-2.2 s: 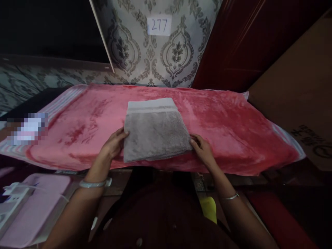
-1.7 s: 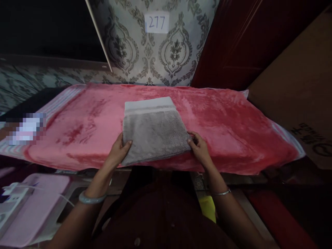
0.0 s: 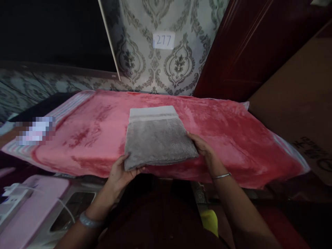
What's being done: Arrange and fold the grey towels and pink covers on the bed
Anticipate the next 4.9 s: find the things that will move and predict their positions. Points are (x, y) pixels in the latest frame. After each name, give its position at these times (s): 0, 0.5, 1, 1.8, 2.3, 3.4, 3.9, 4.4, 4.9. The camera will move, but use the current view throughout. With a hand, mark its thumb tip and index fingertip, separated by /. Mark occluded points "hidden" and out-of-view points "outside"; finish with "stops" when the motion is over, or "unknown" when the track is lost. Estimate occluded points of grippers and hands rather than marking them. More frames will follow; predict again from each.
folded grey towel: (158, 138) (156, 138) (157, 126) (167, 127) stops
left hand: (132, 154)/(135, 149) (129, 145)/(134, 141) (129, 131)/(131, 124) (141, 134)/(141, 130) (137, 131)/(137, 124) (163, 144)/(162, 132) (160, 145)/(160, 136) (156, 120)/(153, 112) (159, 112)/(156, 106)
right hand: (184, 133)/(180, 136) (174, 115)/(173, 119) (175, 103)/(173, 100) (189, 137)/(188, 132) (192, 136)/(195, 126) (171, 141)/(175, 131) (166, 134)/(166, 126) (158, 143)/(155, 133) (171, 112)/(172, 105)

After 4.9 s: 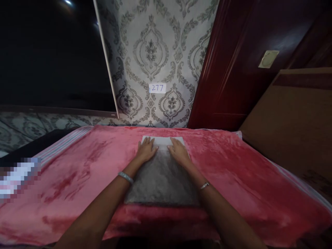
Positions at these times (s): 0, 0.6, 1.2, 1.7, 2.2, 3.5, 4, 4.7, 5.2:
left hand: (157, 148)/(154, 141) (159, 151)/(153, 144) (163, 145)/(164, 140) (153, 142)/(149, 139) (161, 146)/(161, 141) (141, 140)/(144, 144) (142, 140)/(141, 144) (161, 147)/(159, 141) (153, 143)/(150, 140)

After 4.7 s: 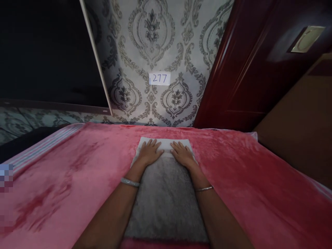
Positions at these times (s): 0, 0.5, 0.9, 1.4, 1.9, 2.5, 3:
left hand: (162, 151)/(161, 143) (153, 145)/(149, 141) (165, 193)/(167, 173) (154, 199)/(158, 184) (163, 238)/(168, 213) (160, 223)/(172, 207) (150, 241)/(156, 221)
right hand: (171, 150)/(170, 144) (179, 147)/(181, 144) (178, 190)/(177, 172) (189, 203)/(184, 186) (212, 221)/(212, 195) (222, 220)/(219, 213) (186, 211)/(184, 198)

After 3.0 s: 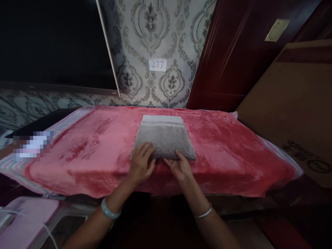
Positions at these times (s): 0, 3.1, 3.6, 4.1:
folded grey towel: (163, 138) outside hidden hidden

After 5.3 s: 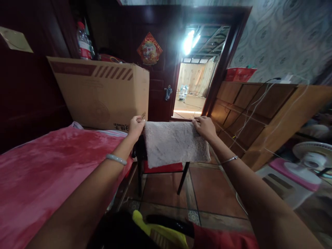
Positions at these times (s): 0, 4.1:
pink plush cover: (44, 176) outside
right hand: (192, 122)/(191, 121) (31, 246)/(39, 246)

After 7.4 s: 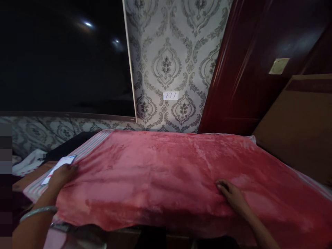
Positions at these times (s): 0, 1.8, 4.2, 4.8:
pink plush cover: (169, 174) (163, 157) (163, 163) (174, 164)
right hand: (218, 185)/(217, 186) (323, 200)/(326, 194) outside (239, 200)/(239, 203)

